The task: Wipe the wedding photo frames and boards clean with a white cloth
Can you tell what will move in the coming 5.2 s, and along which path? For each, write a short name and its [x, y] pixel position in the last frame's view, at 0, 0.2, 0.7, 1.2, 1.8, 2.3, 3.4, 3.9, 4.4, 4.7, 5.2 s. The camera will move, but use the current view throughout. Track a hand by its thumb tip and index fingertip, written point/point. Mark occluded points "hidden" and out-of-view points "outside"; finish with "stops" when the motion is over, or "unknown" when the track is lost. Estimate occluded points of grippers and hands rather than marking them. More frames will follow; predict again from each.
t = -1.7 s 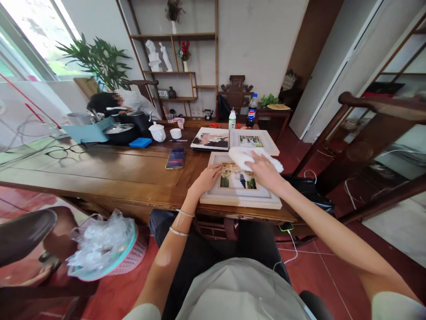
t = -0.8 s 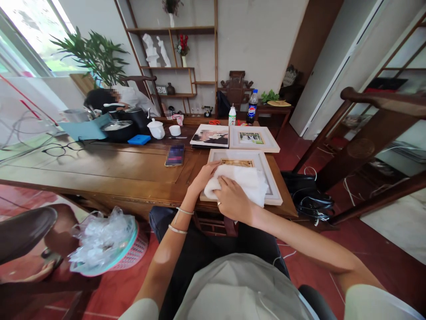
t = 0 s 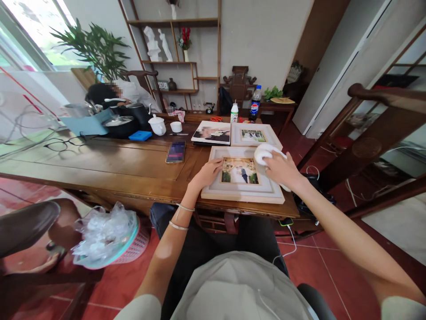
white cloth: [270, 158] [265, 149] [261, 184] [259, 146] [250, 185] [264, 148] [261, 181] [268, 137] [238, 148] [265, 150] [249, 176]
right hand: [269, 167]/[262, 161] [260, 160]/[251, 154] [257, 207]/[247, 201] [258, 161]/[247, 150] [255, 207]/[237, 200] [258, 162]/[249, 151] [250, 198]/[243, 193] [267, 155]/[259, 142] [237, 160]/[228, 158] [267, 161]/[254, 159] [255, 193]/[236, 186]

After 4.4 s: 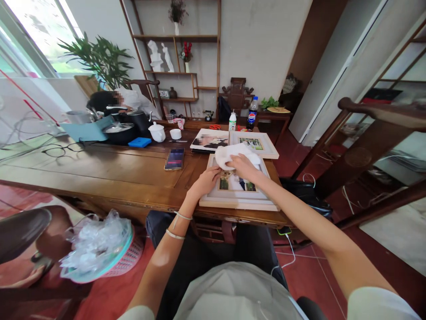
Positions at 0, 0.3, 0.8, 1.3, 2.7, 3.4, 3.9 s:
white cloth: [236, 156] [263, 159] [247, 184] [259, 160] [248, 189] [251, 172] [248, 178]
right hand: [235, 168]/[227, 166] [264, 169]/[252, 167] [252, 201]/[234, 194] [257, 171]/[246, 164] [243, 209]/[229, 195] [242, 185]/[234, 179] [249, 197]/[231, 188]

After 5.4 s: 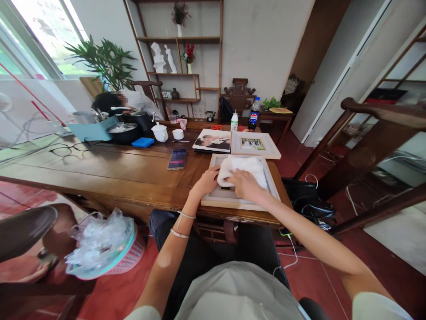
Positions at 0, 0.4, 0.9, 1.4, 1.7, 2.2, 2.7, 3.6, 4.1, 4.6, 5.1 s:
white cloth: [242, 171] [245, 186] [274, 167] [264, 165] [270, 192] [265, 156] [266, 191] [239, 157] [266, 176] [263, 167] [259, 182]
right hand: [239, 184]/[227, 180] [238, 203]/[229, 198] [281, 178]/[264, 169] [258, 178]/[251, 173] [260, 208]/[253, 203] [257, 163]/[252, 156] [264, 208]/[249, 200] [242, 168]/[229, 165] [271, 190]/[251, 185] [262, 180]/[250, 168] [258, 199]/[241, 191]

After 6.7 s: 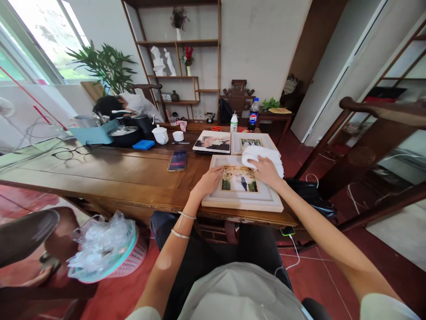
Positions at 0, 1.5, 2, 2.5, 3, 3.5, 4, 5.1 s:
white cloth: [262, 159] [244, 188] [276, 163] [231, 155] [266, 158] [262, 182] [258, 164] [257, 183]
right hand: [257, 169]/[249, 160] [234, 204]/[227, 200] [279, 166]/[271, 158] [228, 167]/[220, 165] [262, 169]/[253, 168] [252, 195]/[242, 185] [257, 177]/[244, 171] [263, 198]/[242, 194]

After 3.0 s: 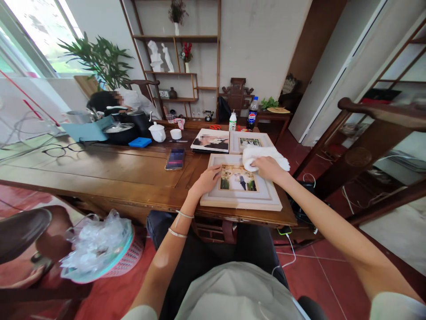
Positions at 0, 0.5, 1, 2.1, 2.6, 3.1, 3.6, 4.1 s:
white cloth: [264, 158] [260, 182] [256, 163] [255, 183] [255, 163] [245, 194] [248, 174] [243, 186]
right hand: [261, 169]/[251, 168] [250, 195]/[240, 185] [255, 177]/[243, 170] [261, 198]/[241, 193] [254, 177]/[243, 167] [246, 219]/[227, 209] [243, 186]/[230, 180] [252, 202]/[232, 204]

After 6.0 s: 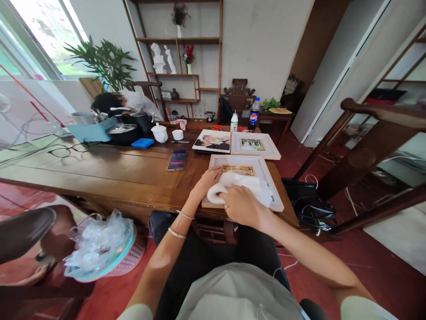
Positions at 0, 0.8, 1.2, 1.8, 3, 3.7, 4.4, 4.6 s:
white cloth: [242, 188] [265, 136] [232, 157] [261, 180] [264, 196] [262, 165] [257, 159] [253, 168]
right hand: [227, 202]/[222, 201] [264, 150]/[263, 136] [230, 167]/[220, 165] [265, 192]/[249, 185] [290, 204]/[266, 200] [263, 177]/[252, 172] [252, 170]/[243, 163] [247, 179]/[237, 175]

